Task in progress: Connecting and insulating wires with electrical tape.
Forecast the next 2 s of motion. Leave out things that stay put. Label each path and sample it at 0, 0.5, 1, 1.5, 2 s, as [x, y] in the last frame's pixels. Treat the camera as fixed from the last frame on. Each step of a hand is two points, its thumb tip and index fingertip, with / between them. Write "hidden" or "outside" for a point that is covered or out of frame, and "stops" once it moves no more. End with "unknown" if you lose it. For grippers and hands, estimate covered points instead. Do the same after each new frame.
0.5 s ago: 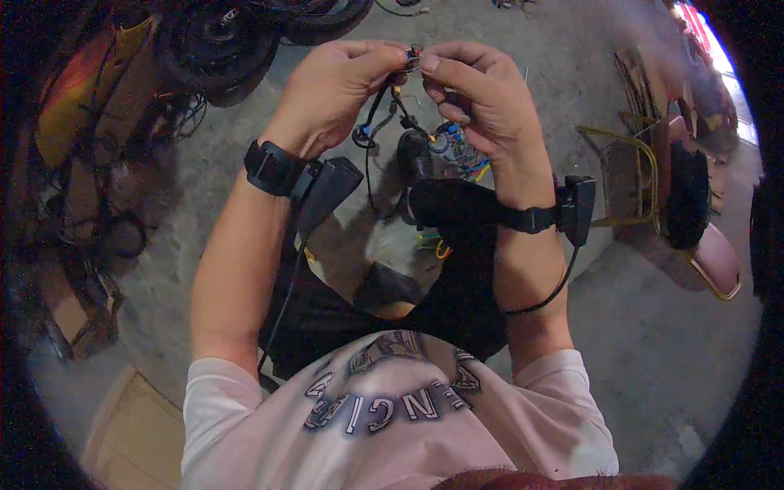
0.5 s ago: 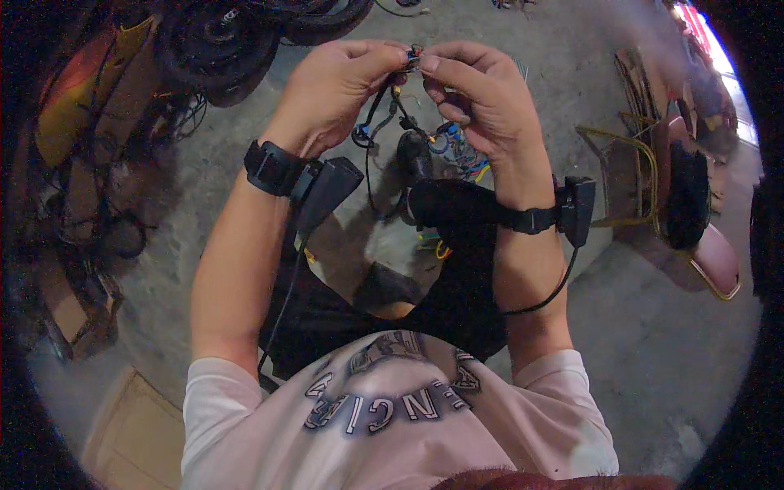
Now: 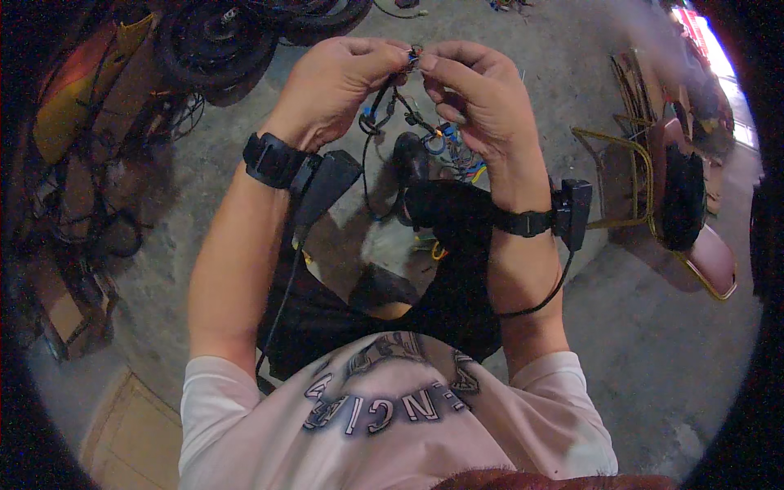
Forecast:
black wiring harness with colored connectors: [396, 88] [391, 101] [395, 109] [400, 98] [390, 91]
left hand: [406, 50]/[412, 60] [406, 68]/[406, 72] [408, 90]/[398, 90] [409, 72]/[404, 77] [396, 62]/[399, 71]
right hand: [425, 58]/[423, 66] [417, 73]/[416, 81] [415, 80]/[419, 78] [422, 83]/[419, 81] [408, 75]/[406, 76]

